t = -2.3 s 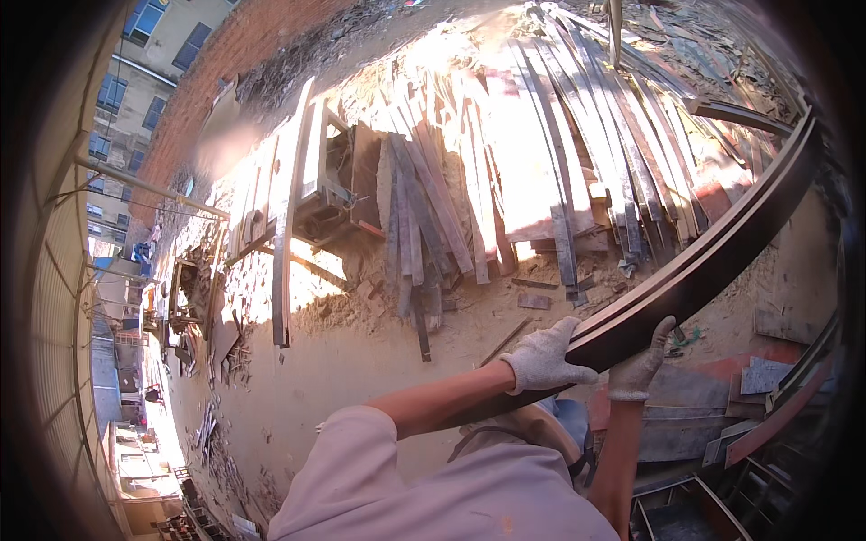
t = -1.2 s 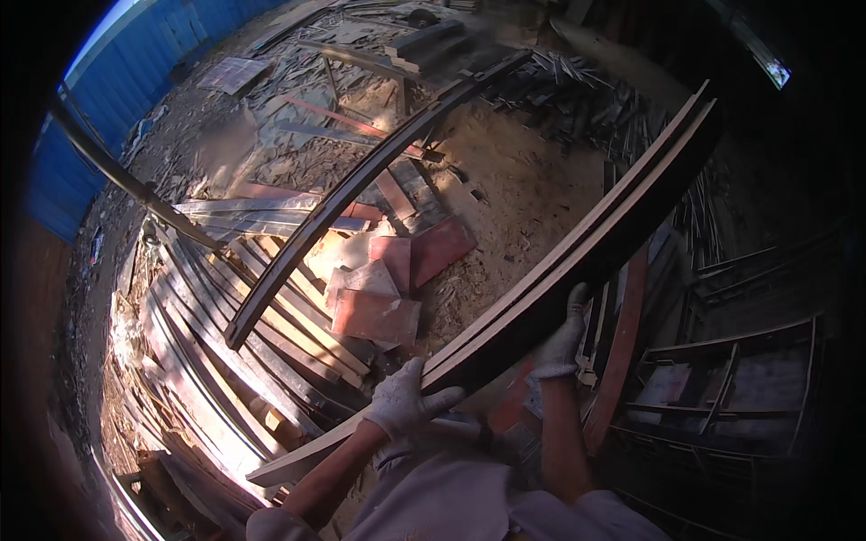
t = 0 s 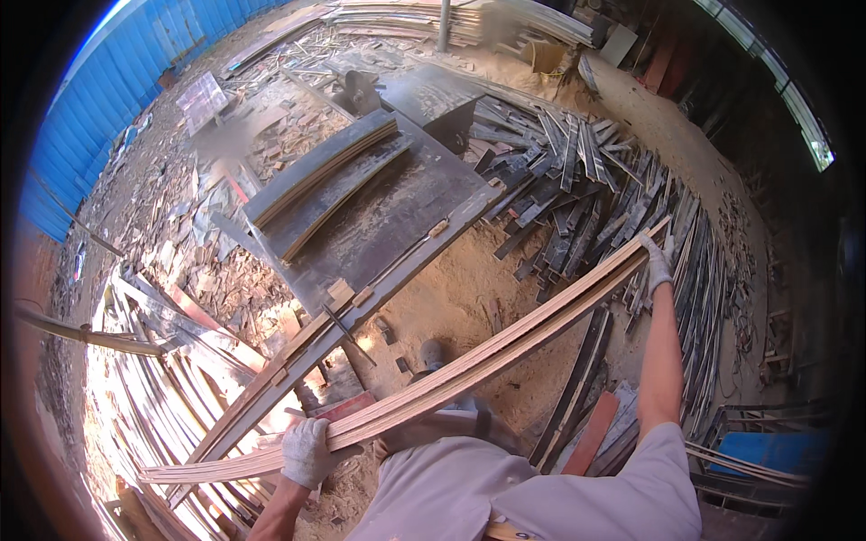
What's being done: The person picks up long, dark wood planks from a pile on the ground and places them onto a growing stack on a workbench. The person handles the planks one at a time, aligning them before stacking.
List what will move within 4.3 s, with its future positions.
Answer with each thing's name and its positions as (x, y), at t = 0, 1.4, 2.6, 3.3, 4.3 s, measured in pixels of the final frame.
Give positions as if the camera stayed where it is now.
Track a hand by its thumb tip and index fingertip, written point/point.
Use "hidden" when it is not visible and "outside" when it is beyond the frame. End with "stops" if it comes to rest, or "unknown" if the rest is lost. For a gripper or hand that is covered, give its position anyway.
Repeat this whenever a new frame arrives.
bundle of long dark planks: (453, 379) (441, 213) (453, 206) (426, 234) (424, 228)
left hand: (357, 453)/(326, 431) (409, 264)/(379, 222) (419, 244)/(411, 215) (420, 248)/(408, 220) (437, 234)/(426, 210)
right hand: (640, 234)/(670, 232) (509, 144)/(529, 150) (516, 141)/(522, 159) (484, 179)/(483, 201) (487, 168)/(481, 196)

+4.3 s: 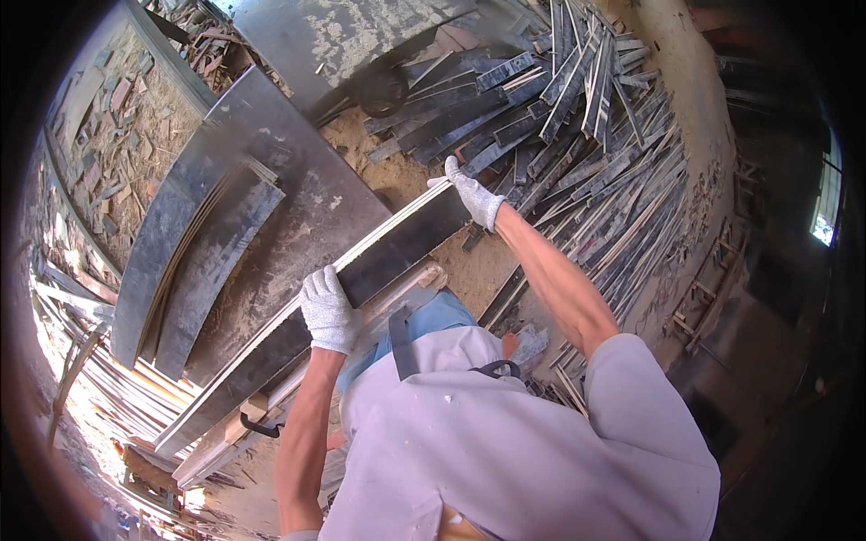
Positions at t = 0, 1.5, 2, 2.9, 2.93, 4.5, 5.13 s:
bundle of long dark planks: (329, 300) (276, 346) (285, 335) (312, 305) (310, 304) (290, 328) (277, 334)
left hand: (347, 300)/(330, 264) (304, 331)/(285, 299) (283, 356)/(261, 327) (325, 314)/(304, 279) (324, 313)/(304, 278) (328, 300)/(304, 266) (329, 286)/(279, 260)
right hand: (448, 158)/(426, 186) (480, 199)/(446, 172) (433, 219)/(396, 189) (395, 243)/(407, 221) (396, 244)/(408, 224) (359, 260)/(327, 240) (371, 235)/(331, 219)

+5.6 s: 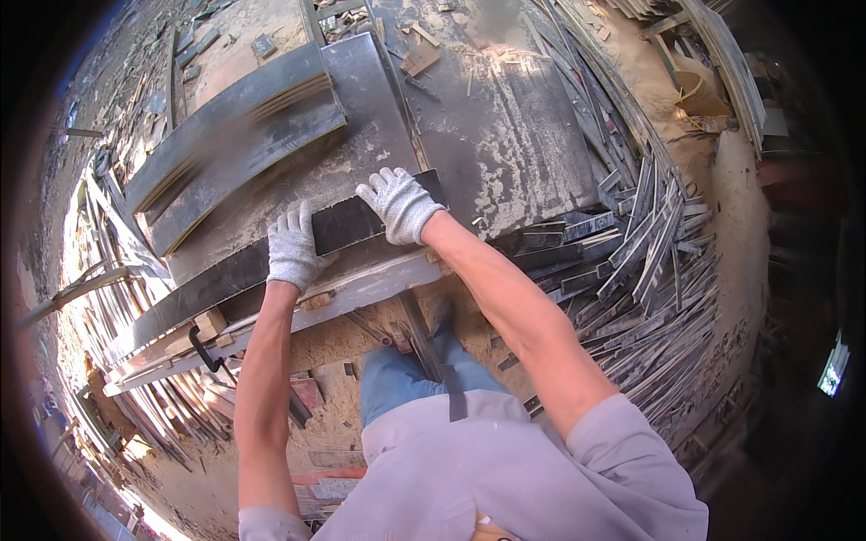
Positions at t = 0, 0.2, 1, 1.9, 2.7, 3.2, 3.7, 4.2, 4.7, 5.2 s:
bundle of long dark planks: (277, 257) (279, 250) (279, 256) (280, 253) (275, 249) (273, 248) (277, 236) (278, 248) (275, 251) (311, 220)
sliding metal saw table with fence: (298, 189) (295, 177) (291, 181) (288, 176) (284, 173) (276, 163) (271, 153) (282, 177) (281, 222) (284, 231)
left hand: (334, 255)/(304, 200) (334, 254)/(305, 200) (326, 252)/(303, 202) (328, 251)/(300, 201) (324, 247)/(298, 196) (322, 243)/(293, 193) (319, 235)/(290, 186) (326, 250)/(299, 198) (375, 246)/(340, 177) (191, 310)/(233, 297)
right hand: (391, 222)/(365, 187) (381, 228)/(359, 178) (372, 230)/(355, 178) (374, 226)/(359, 182) (375, 221)/(357, 182) (369, 220)/(354, 182) (365, 217)/(352, 177) (373, 228)/(353, 180) (461, 194)/(412, 143) (624, 120)/(549, 44)

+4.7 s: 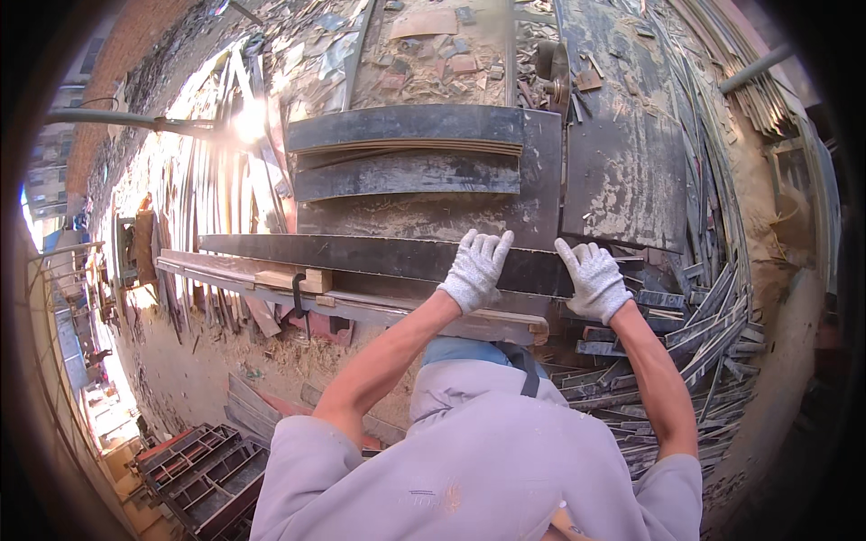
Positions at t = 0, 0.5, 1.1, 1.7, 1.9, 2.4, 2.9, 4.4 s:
bundle of long dark planks: (419, 260) (468, 277) (275, 261) (368, 132) (577, 276) (546, 312) (575, 315) (576, 330)
left hand: (496, 291)/(498, 231) (319, 261)/(357, 257) (228, 265)/(277, 239) (288, 358)/(313, 294) (451, 356)/(411, 288) (413, 315)/(406, 267) (460, 295)/(459, 265) (448, 302)/(445, 272)
right hand: (575, 292)/(563, 239) (700, 339)/(695, 264) (537, 456)/(564, 427) unknown

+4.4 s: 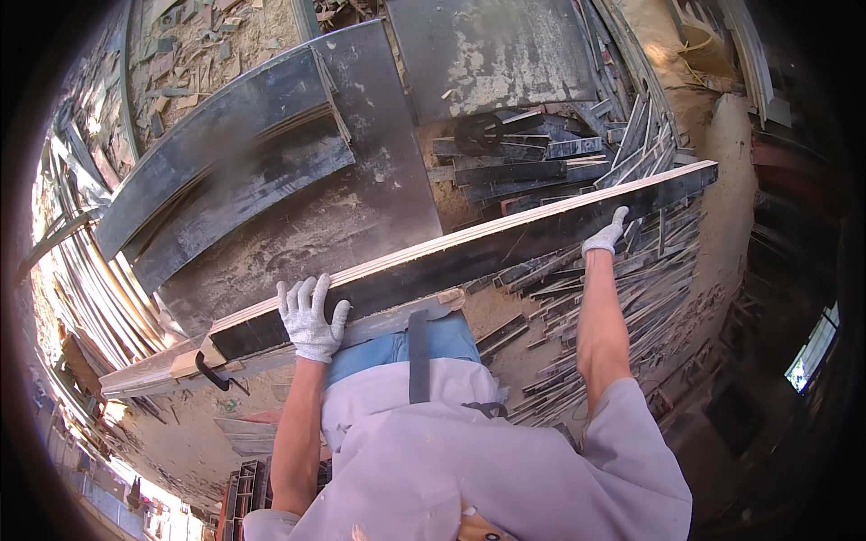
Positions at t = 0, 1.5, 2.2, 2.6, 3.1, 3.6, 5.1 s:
bundle of long dark planks: (480, 253) (475, 230) (463, 230) (459, 227) (465, 217) (585, 256) (589, 285)
bundle of short dark planks: hidden hidden hidden hidden hidden (327, 279) (295, 306)
sliding metal saw table with fence: (291, 216) (284, 205) (282, 207) (280, 209) (275, 209) (264, 215) (326, 327)
left hand: (346, 302)/(326, 277) (334, 279)/(319, 264) (332, 276)/(316, 265) (330, 273)/(313, 263) (327, 264)/(310, 256) (354, 274)/(318, 255) (249, 327)/(266, 306)
right hand: (626, 206)/(605, 195) (559, 210)/(547, 173) (559, 203)/(547, 165) (559, 200)/(546, 158) (556, 189)/(546, 149) (580, 265)/(569, 241) (592, 291)/(577, 277)

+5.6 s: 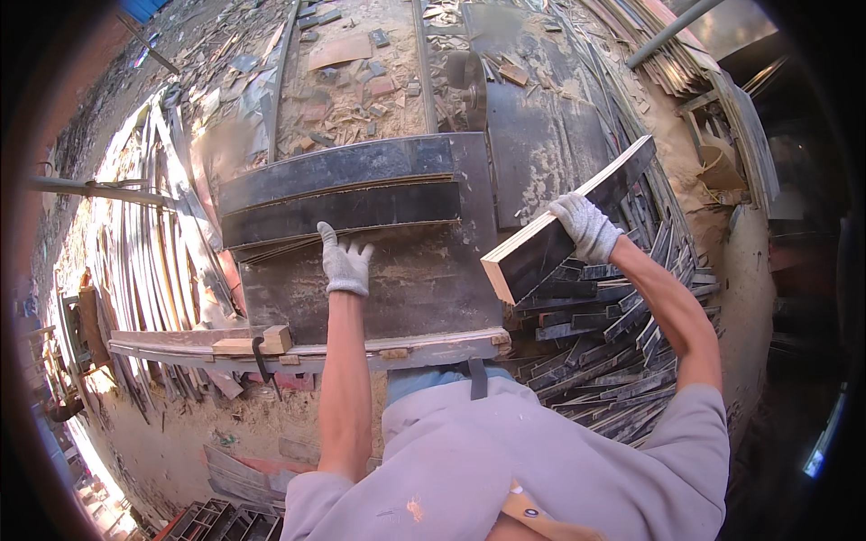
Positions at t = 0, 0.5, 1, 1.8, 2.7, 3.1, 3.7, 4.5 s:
bundle of long dark planks: (571, 227) (505, 274) (484, 292) (504, 314) (472, 330) (474, 328) (496, 320) (488, 312)
left hand: (323, 224)/(346, 225) (309, 325)/(321, 325) (257, 349)/(267, 348) (324, 309)/(313, 302) (397, 336)/(387, 312) (394, 335)/(385, 309) (425, 331)/(413, 303) (435, 322)/(414, 295)
right hand: (574, 241)/(553, 208) (470, 302)/(440, 270) (593, 250)/(570, 222) (591, 307)/(575, 278) (589, 323)/(575, 287) (591, 316)/(579, 282) (593, 311)/(583, 278) (598, 304)/(591, 272)

